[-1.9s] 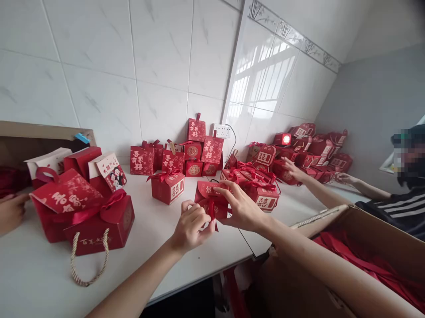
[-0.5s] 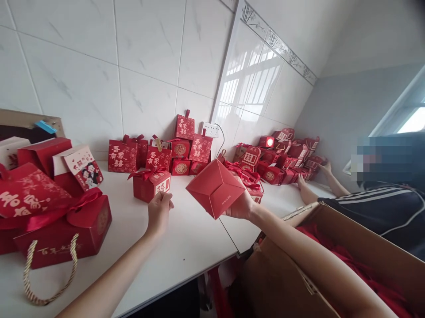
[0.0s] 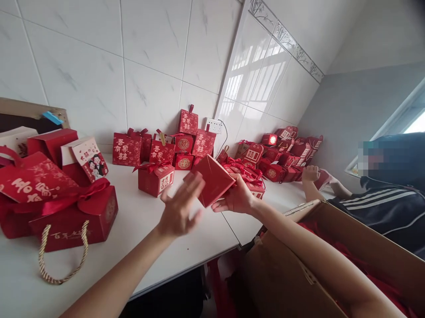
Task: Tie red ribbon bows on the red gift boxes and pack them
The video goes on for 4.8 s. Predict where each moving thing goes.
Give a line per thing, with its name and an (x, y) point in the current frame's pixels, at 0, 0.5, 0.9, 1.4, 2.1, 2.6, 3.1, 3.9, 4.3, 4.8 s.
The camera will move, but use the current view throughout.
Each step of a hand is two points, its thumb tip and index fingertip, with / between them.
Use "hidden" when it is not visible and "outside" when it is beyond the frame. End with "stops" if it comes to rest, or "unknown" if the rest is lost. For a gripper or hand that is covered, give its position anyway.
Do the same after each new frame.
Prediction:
red gift box with ribbon bow: (212, 180) (207, 190) (204, 195) (203, 196) (203, 195) (203, 192) (203, 192) (208, 188) (213, 186) (218, 189)
left hand: (196, 202)/(197, 179) (173, 185)/(180, 181) (186, 189)/(185, 184) (205, 209)/(206, 213) (206, 212)/(207, 216) (207, 214)/(208, 217) (206, 214)/(207, 217) (175, 188)/(172, 188) (185, 195)/(186, 198) (190, 196)/(189, 203)
right hand: (225, 175)/(213, 187) (221, 191)/(216, 178) (211, 210)/(206, 185) (210, 212)/(205, 185) (210, 215)/(206, 185) (209, 216)/(207, 185) (209, 217)/(208, 186) (225, 178)/(211, 182) (228, 176)/(215, 183) (229, 174)/(227, 189)

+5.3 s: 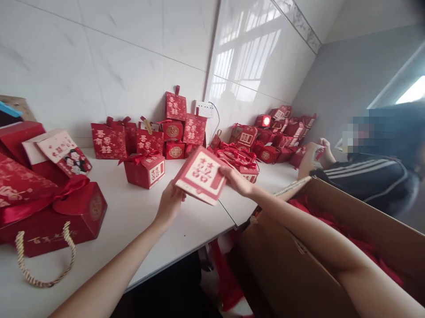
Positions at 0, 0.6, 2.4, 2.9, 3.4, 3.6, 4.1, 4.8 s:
red gift box with ribbon bow: (203, 176) (385, 208) outside hidden hidden hidden hidden hidden
red gift box with ribbon bow: (145, 170) (145, 170) (145, 170) (145, 170) (136, 177) (138, 174) (145, 175) (183, 163)
left hand: (185, 188)/(183, 193) (198, 200)/(200, 195) unknown
right hand: (219, 166)/(210, 166) (421, 211)/(411, 203) outside unknown

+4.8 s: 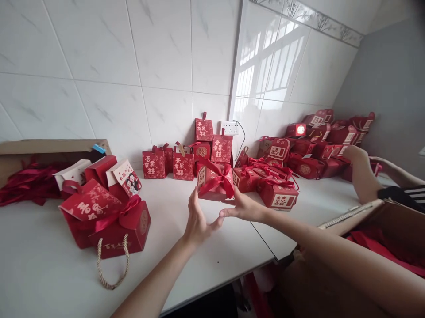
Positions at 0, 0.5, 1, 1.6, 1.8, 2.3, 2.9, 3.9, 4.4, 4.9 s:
red gift box with ribbon bow: (215, 181) (227, 174) (221, 199) (217, 195) (216, 201) (217, 198) (216, 201) (216, 200) (218, 203) (216, 200)
left hand: (222, 211)/(196, 184) (222, 225)/(223, 192) (218, 202)/(208, 184) (210, 195)/(204, 195) (208, 195)/(203, 196) (207, 194)/(204, 197) (207, 193)/(203, 200) (217, 202)/(218, 200) stops
right hand: (219, 212)/(219, 178) (226, 197)/(238, 164) (236, 220)/(223, 180) (229, 212)/(224, 182) (235, 178)/(224, 181) (226, 196)/(227, 186) (226, 197)/(231, 203) (228, 193)/(227, 200) (235, 183)/(239, 189) (218, 224)/(224, 235)

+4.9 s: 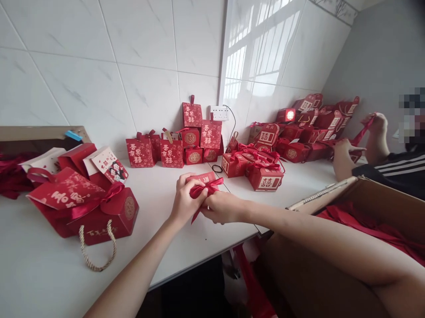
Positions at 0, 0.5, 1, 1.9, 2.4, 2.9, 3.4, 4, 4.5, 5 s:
left hand: (204, 190)/(204, 188) (203, 190)/(203, 190) (204, 189)/(204, 190) (203, 189)/(203, 189) (201, 188)/(201, 189) (201, 188)/(201, 189) (200, 186)/(191, 178) (189, 183)/(187, 189) (188, 184)/(186, 186) (186, 184)/(188, 185)
right hand: (204, 211)/(211, 221) (198, 218)/(202, 229) (195, 230)/(205, 234) (207, 212)/(223, 216) (215, 197)/(221, 199) (214, 206)/(222, 205) (210, 184)/(217, 186) (212, 185)/(217, 188) (212, 184)/(218, 186) (213, 184)/(220, 185)

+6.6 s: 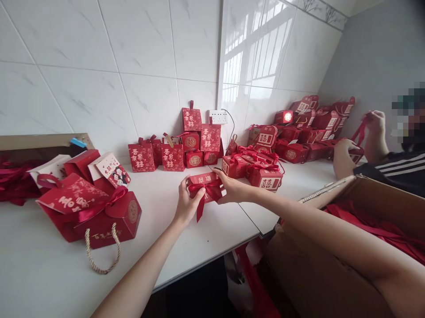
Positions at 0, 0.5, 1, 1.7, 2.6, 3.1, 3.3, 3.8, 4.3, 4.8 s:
red gift box with ribbon bow: (205, 188) (203, 186) (203, 188) (205, 186) (202, 189) (200, 180) (200, 181) (201, 180) (204, 183) (204, 182)
left hand: (203, 186)/(191, 175) (204, 186)/(190, 176) (205, 186)/(191, 177) (189, 181)/(189, 180) (207, 195)/(209, 197) (207, 196)/(212, 195) (207, 197)/(213, 196) (205, 202)/(214, 203) (207, 203)/(215, 205) (207, 204)/(216, 206)
right hand: (218, 202)/(211, 169) (214, 204)/(209, 169) (212, 202)/(210, 171) (216, 203)/(208, 171) (214, 200)/(208, 170) (210, 196)/(208, 159) (209, 197)/(210, 157) (209, 203)/(215, 158) (211, 204)/(217, 162) (211, 204)/(216, 164)

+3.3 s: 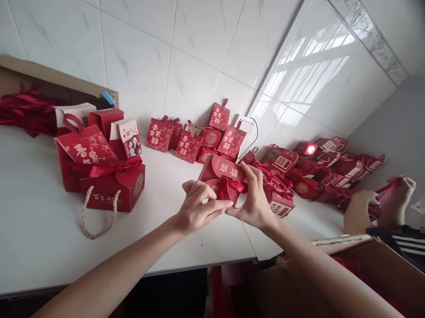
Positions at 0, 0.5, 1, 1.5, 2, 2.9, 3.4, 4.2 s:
red gift box with ribbon bow: (222, 180) (229, 180) (231, 184) (232, 184) (231, 183) (230, 180) stops
left hand: (226, 200)/(232, 201) (226, 205)/(237, 210) (227, 207)/(237, 213) (228, 208)/(238, 214) (229, 207)/(236, 212) (228, 206)/(235, 209) (226, 205)/(231, 206) (226, 203)/(232, 206)
right hand: (223, 201)/(243, 160) (226, 207)/(257, 164) (229, 209)/(259, 169) (228, 209)/(255, 170) (227, 210)/(251, 171) (226, 208)/(248, 171) (223, 206)/(245, 169) (224, 207)/(244, 168)

